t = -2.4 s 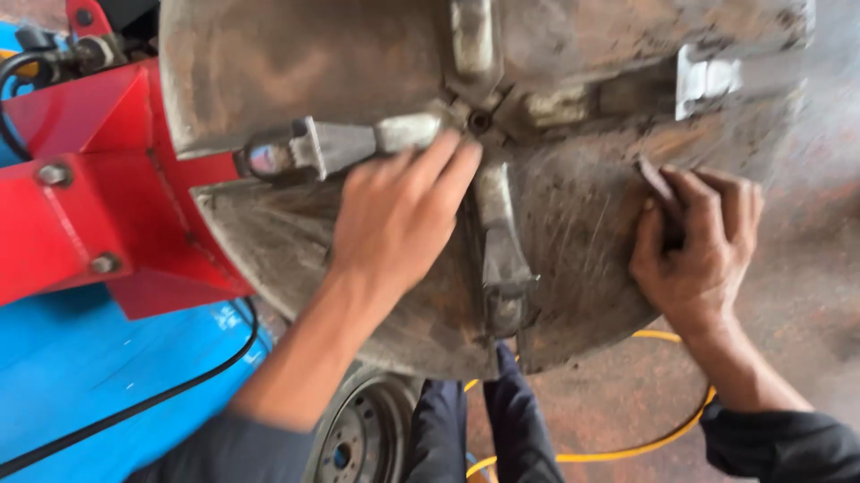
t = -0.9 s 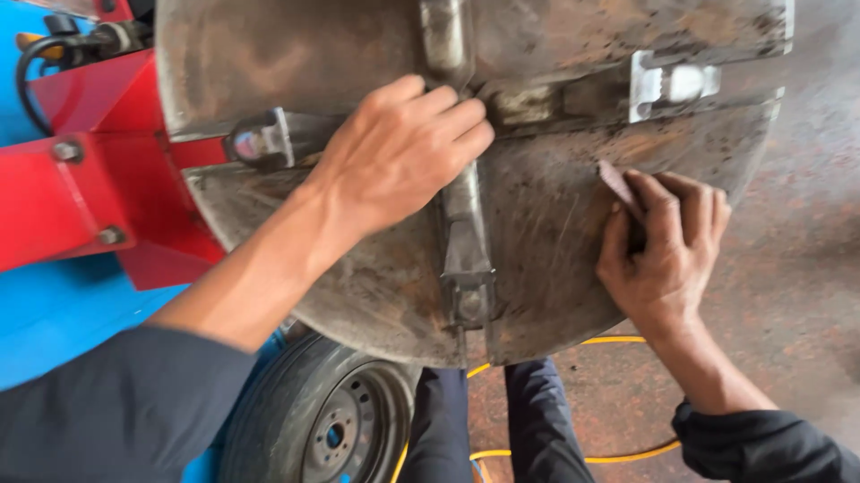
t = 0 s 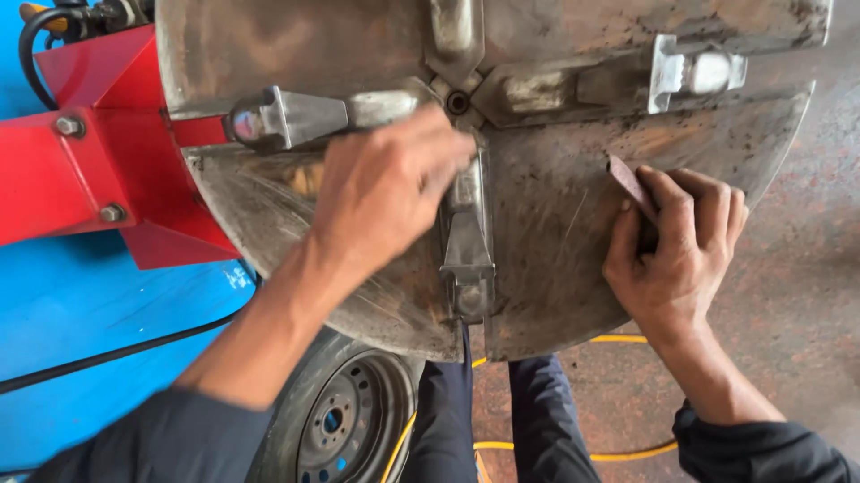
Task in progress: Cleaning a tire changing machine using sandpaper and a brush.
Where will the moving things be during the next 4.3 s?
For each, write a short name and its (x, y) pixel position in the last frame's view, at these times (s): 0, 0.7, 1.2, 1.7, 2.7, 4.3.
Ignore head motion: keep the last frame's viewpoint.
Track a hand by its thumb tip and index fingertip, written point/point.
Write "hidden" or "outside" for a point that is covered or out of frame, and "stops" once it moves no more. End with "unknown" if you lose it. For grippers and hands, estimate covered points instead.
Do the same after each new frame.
folded reddish sandpaper: (633, 189) (635, 190) (634, 194) (635, 188) (654, 185) hidden
wooden-handled brush: (312, 178) (313, 252) (320, 237) (224, 263) hidden (73, 25)
left hand: (465, 167)/(471, 162) (455, 245)/(472, 234) (434, 226)/(479, 231) (375, 266)/(402, 246) (383, 154)/(351, 99) (202, 47)/(218, 21)
right hand: (634, 205)/(646, 178) (642, 206)/(652, 176) (640, 204)/(651, 178) (643, 210)/(651, 187) (658, 203)/(668, 184) unknown

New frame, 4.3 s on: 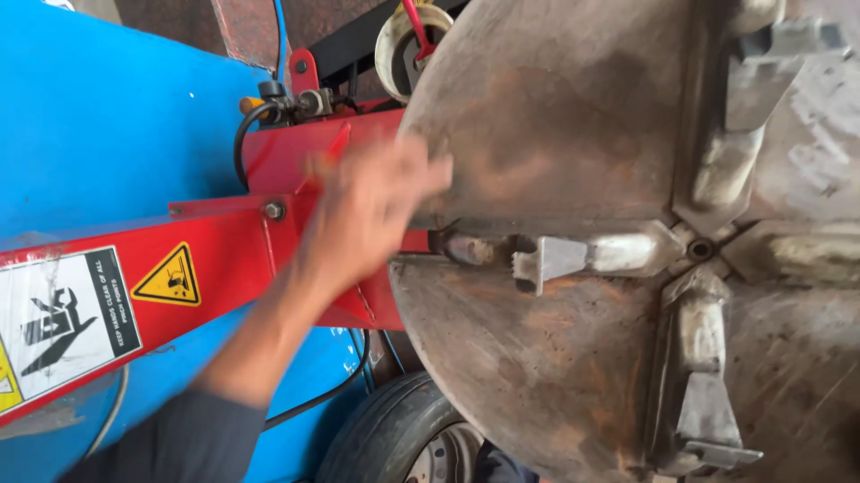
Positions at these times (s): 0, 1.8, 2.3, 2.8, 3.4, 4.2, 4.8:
wooden-handled brush: (322, 166) (331, 127) (362, 166) (347, 91) (354, 75) (404, 10) (463, 33)
left hand: (421, 181)/(447, 164) (437, 147)/(462, 120) (473, 186)/(506, 160) (466, 73)/(481, 43) (487, 73)/(507, 56) (557, 27)/(552, 31) (598, 34)/(638, 41)

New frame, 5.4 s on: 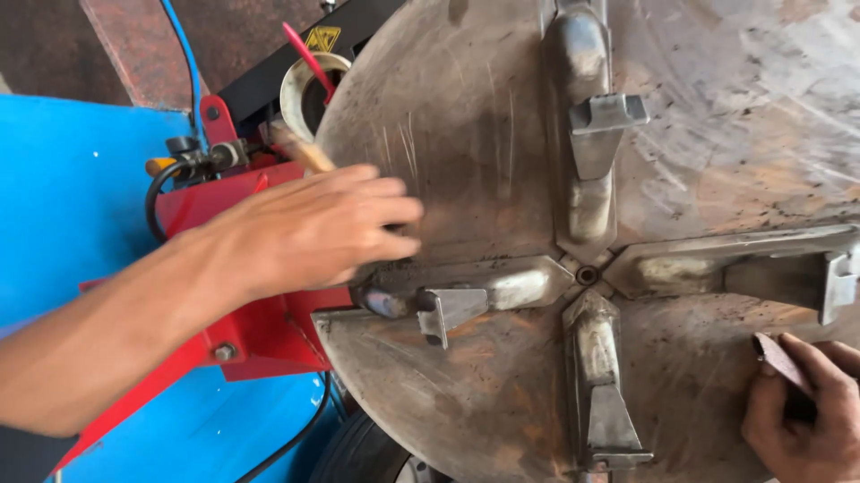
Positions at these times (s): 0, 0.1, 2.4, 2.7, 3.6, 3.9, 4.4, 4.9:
folded reddish sandpaper: (783, 365) (797, 354) hidden hidden (819, 357) (803, 364) (790, 367) (784, 365)
wooden-handled brush: (312, 157) (388, 124) (308, 157) (300, 169) hidden hidden hidden (484, 117)
left hand: (352, 252)/(408, 252) (431, 244)/(478, 234) (383, 259)/(375, 264) (375, 259)/(367, 268) (420, 243)/(444, 254) (448, 233)/(462, 252) (469, 220)/(492, 234) (482, 122)/(491, 117)

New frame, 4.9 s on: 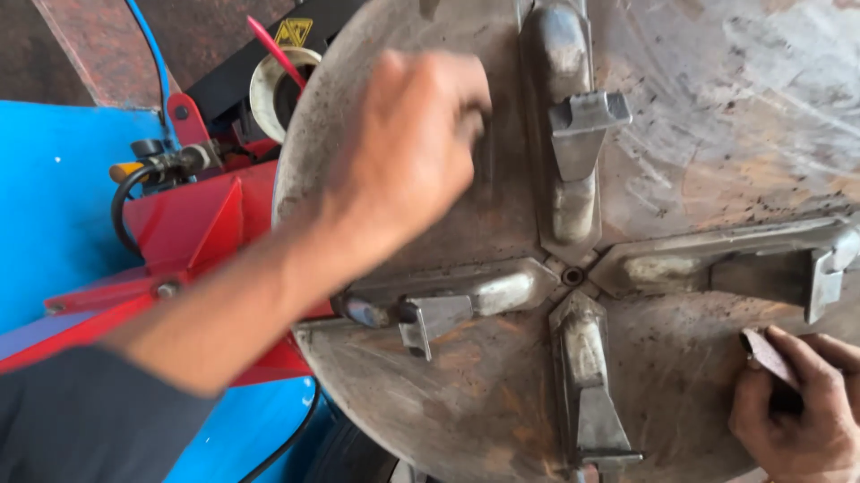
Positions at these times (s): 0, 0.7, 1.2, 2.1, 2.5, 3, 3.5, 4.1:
folded reddish sandpaper: (771, 360) (763, 358) (850, 376) stops
wooden-handled brush: (473, 123) (695, 199) outside (840, 125) (788, 88) (700, 82) (712, 134) (717, 145)
left hand: (471, 130)/(481, 124) (478, 185)/(496, 183) outside (780, 332)/(712, 317) (746, 328)/(692, 317) (750, 326)/(688, 318) (753, 326)/(685, 311) (760, 327)/(694, 327)
right hand: (759, 369)/(780, 347) (775, 360)/(783, 337) outside outside (752, 143)/(668, 158) (712, 112)/(672, 125) (744, 121)/(672, 129) (724, 181)/(647, 217)

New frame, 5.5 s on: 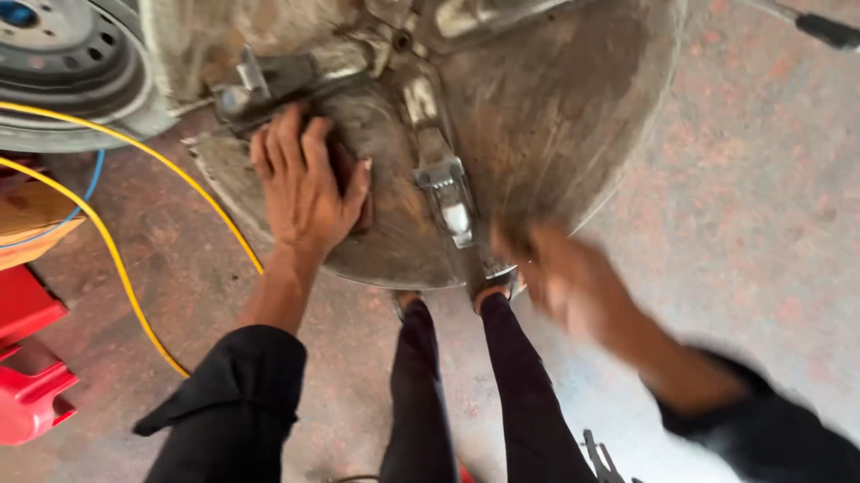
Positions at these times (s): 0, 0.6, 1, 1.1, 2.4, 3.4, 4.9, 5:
folded reddish sandpaper: (352, 188) (335, 185) (323, 193) (309, 188) (154, 186) (262, 160) stops
wooden-handled brush: (521, 248) (683, 267) (686, 309) (671, 290) (493, 101) (473, 36) hidden outside
left hand: (363, 160)/(319, 120) (335, 173)/(279, 163) (328, 160)/(280, 185) (321, 167)/(276, 188) (166, 170)/(150, 170) (254, 184)/(203, 181) (287, 138)/(235, 123) (292, 143)/(243, 129)
right hand: (518, 261)/(493, 224) (668, 267)/(676, 237) (681, 285)/(682, 264) (667, 271)/(663, 255) (472, 56)/(478, 40) (449, 27)/(450, 6) (389, 14)/(377, 7) outside

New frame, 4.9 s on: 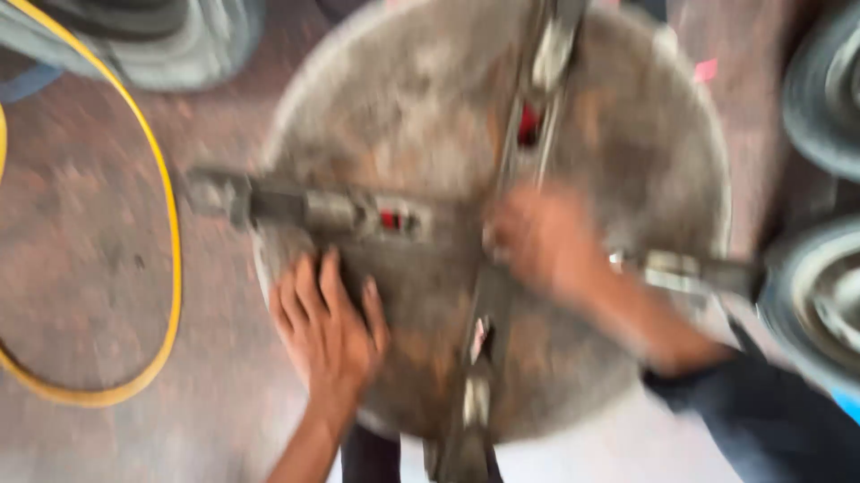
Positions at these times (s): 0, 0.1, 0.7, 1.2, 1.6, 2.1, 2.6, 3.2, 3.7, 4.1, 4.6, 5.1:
wooden-handled brush: hidden (551, 166) (485, 207) (432, 239) (413, 231) hidden hidden (347, 195) hidden hidden hidden (526, 79)
left hand: (369, 281)/(328, 246) (371, 288)/(332, 253) (368, 277)/(331, 243) (362, 289)/(325, 257) (363, 286)/(327, 253) (355, 281)/(327, 250) (355, 286)/(329, 257) (360, 291)/(337, 264) stops
right hand: (510, 233)/(503, 222) (516, 220)/(514, 209) (491, 210)/(484, 196) (450, 221)/(445, 211) (403, 214)/(401, 196) (449, 234)/(443, 219) (400, 151)/(402, 139) (343, 162)/(338, 144) (332, 147)/(338, 131) (426, 64)/(423, 43) (470, 134)/(466, 117) (487, 109)/(496, 113)

